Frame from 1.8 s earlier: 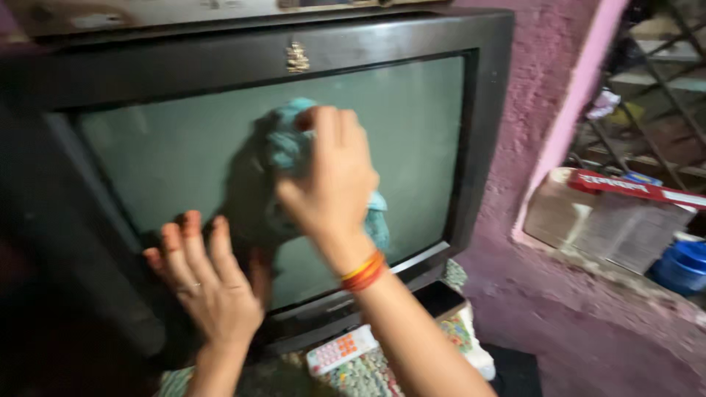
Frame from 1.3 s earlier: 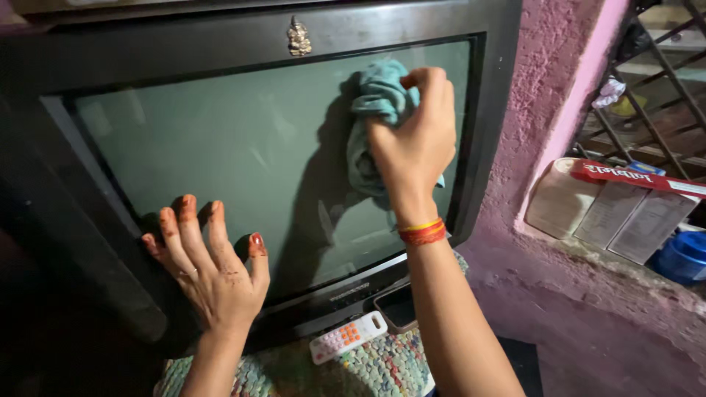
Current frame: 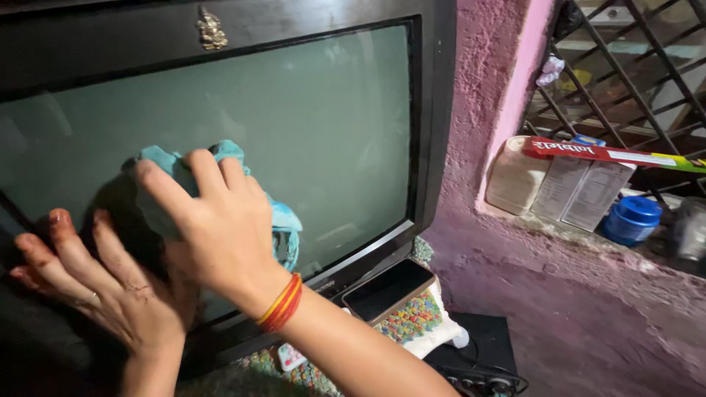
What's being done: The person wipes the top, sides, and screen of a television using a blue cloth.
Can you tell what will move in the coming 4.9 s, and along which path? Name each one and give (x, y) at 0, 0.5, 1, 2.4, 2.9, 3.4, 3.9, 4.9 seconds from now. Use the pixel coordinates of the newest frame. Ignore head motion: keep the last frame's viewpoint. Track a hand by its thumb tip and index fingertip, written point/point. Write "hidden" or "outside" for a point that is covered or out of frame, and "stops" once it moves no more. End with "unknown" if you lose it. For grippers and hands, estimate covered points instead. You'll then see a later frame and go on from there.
blue cloth: (204, 193) (338, 134) (224, 187) (176, 66) (76, 73) (29, 109) (63, 90) outside
left hand: (172, 242)/(99, 215) (148, 244)/(77, 207) (137, 243)/(73, 210) (94, 239)/(19, 211) (11, 260)/outside (37, 249)/outside (28, 260)/outside outside
right hand: (182, 224)/(149, 165) (333, 130)/(347, 86) (205, 197)/(178, 140) (161, 49)/outside (81, 74)/outside outside (64, 74)/(42, 3) outside

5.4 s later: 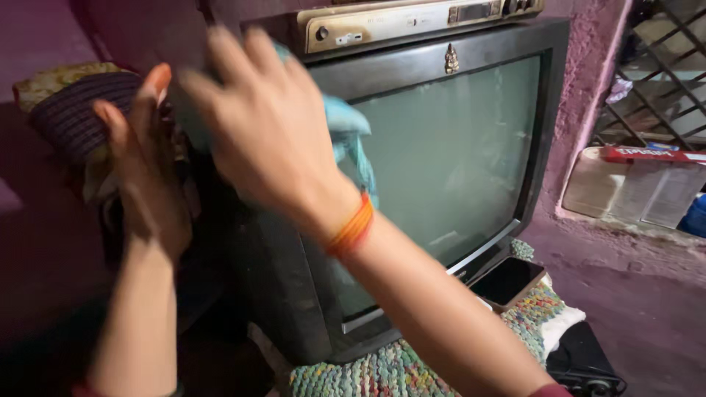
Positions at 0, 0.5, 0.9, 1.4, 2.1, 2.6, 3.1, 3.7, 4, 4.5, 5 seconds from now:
blue cloth: (309, 121) (313, 282) (284, 161) (296, 265) (307, 278) (287, 227) (281, 235) (312, 319) (292, 233) (308, 309) (310, 314)
left hand: (96, 120)/(158, 70) (89, 118)/(192, 80) (64, 104)/(187, 71) (72, 120)/(185, 78) (118, 131)/(175, 80) (91, 136)/(177, 91) (90, 135)/(171, 90) (224, 132)/(175, 86) (210, 130)/(171, 80) (219, 142)/(160, 90) (206, 146)/(153, 93)
right hand: (224, 113)/(192, 82) (240, 313)/(234, 296) (191, 161)/(181, 147) (213, 292)/(210, 274) (223, 297)/(217, 274) (185, 219)/(185, 197) (195, 255)/(190, 233) (243, 346)/(232, 328) (228, 250)/(213, 227) (240, 340)/(230, 316) (242, 348)/(234, 324)

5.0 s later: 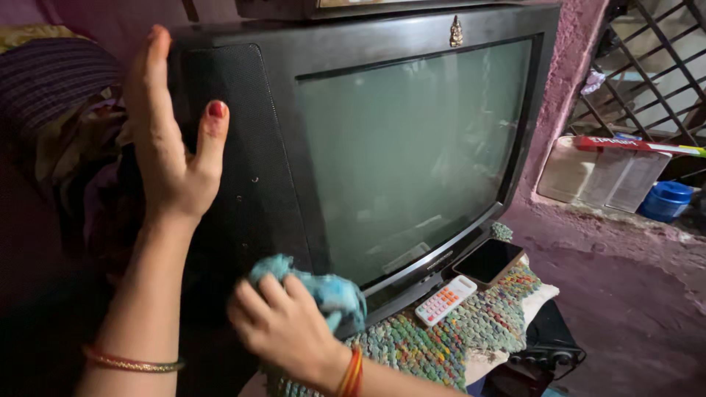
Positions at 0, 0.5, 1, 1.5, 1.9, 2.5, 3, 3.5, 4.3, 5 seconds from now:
blue cloth: (314, 289) (299, 228) (322, 289) (324, 291) (326, 296) (338, 322) (324, 256) (361, 305) (385, 297) (407, 281)
left hand: (219, 107)/(162, 45) (196, 211)/(174, 163) (208, 231)/(188, 173) (254, 302)/(222, 246) (272, 336)/(242, 283) (288, 338)/(260, 291) (301, 328)/(267, 272) (340, 353)/(308, 315) (363, 333)/(332, 299) (410, 314)/(383, 277)
right hand: (246, 323)/(236, 300) (239, 256)/(224, 227) (269, 329)/(251, 307) (279, 330)/(266, 309) (295, 337)/(279, 321) (314, 365)/(303, 354) (304, 300)/(282, 266) (356, 337)/(347, 309) (386, 307)/(383, 279) (415, 291)/(414, 262)

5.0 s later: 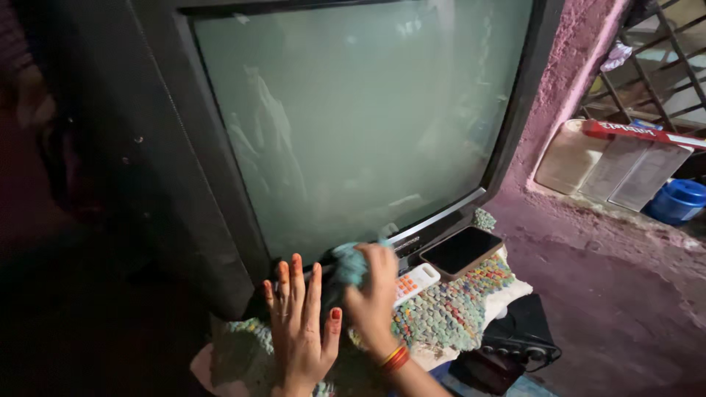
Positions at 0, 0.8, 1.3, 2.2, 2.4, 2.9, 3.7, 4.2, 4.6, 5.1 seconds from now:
blue cloth: (349, 270) (390, 251) (459, 204) (465, 175) (455, 174) (367, 203) (346, 161) (461, 80) (405, 53) (330, 76)
left hand: (338, 307)/(315, 264) (366, 287)/(342, 247) (367, 290)/(343, 252) (357, 289)/(324, 255) (355, 289)/(322, 255) (347, 274)/(305, 241) (342, 260)/(296, 229) (339, 192)/(284, 151) (339, 193)/(284, 149) (335, 205)/(277, 161)
right hand: (358, 281)/(359, 251) (396, 247)/(405, 221) (473, 186)/(488, 174) (480, 162)/(492, 142) (465, 160)/(481, 143) (362, 228)/(356, 187) (309, 181)/(294, 132) (480, 47)/(492, 17) (405, 43)/outside (285, 119)/(264, 54)

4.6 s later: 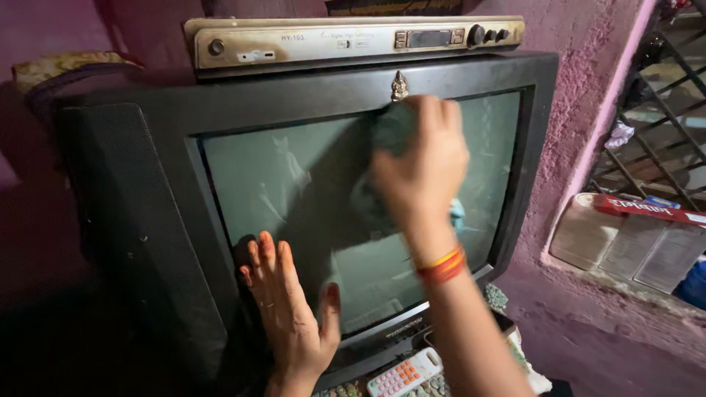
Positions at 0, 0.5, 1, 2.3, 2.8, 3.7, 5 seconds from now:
blue cloth: (395, 154) (316, 189) (387, 181) (303, 257) (340, 345) (326, 332) (410, 304)
left hand: (332, 285)/(279, 244) (329, 297)/(272, 254) (323, 294)/(274, 253) (283, 357)/(235, 305) (296, 376)/(247, 326) (302, 387)/(269, 340) (333, 359)/(301, 322)
right hand: (395, 145)/(407, 105) (275, 227)/(253, 178) (387, 173)/(388, 131) (266, 289)/(253, 273) (288, 388)/(282, 381) (290, 367)/(286, 335) (416, 303)/(420, 275)

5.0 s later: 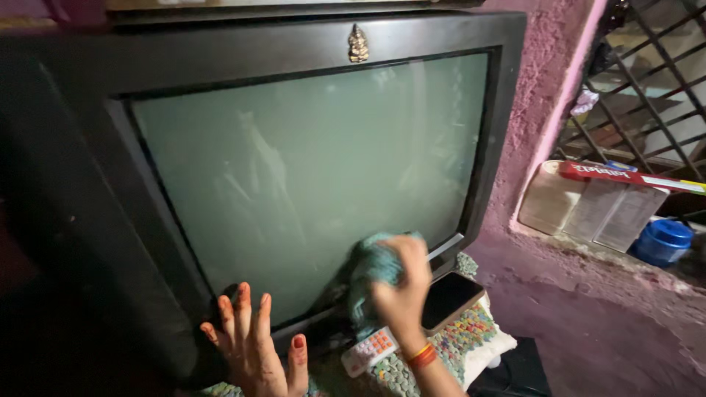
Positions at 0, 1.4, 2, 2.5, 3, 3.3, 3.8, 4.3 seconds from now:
blue cloth: (375, 276) (440, 258) (448, 248) (455, 183) (454, 203) (452, 180) (436, 217) (360, 235)
left hand: (297, 334)/(262, 299) (352, 311)/(332, 274) (361, 323)/(343, 285) (364, 307)/(348, 271) (363, 289)/(351, 253) (365, 291)/(353, 256) (368, 287)/(351, 250) (316, 271)/(281, 237)
right hand: (381, 274)/(385, 246) (453, 240)/(461, 232) (466, 219)/(475, 214) (467, 160)/(478, 146) (468, 173)/(473, 164) (463, 156)/(476, 141) (450, 187)/(461, 178) (341, 253)/(341, 215)

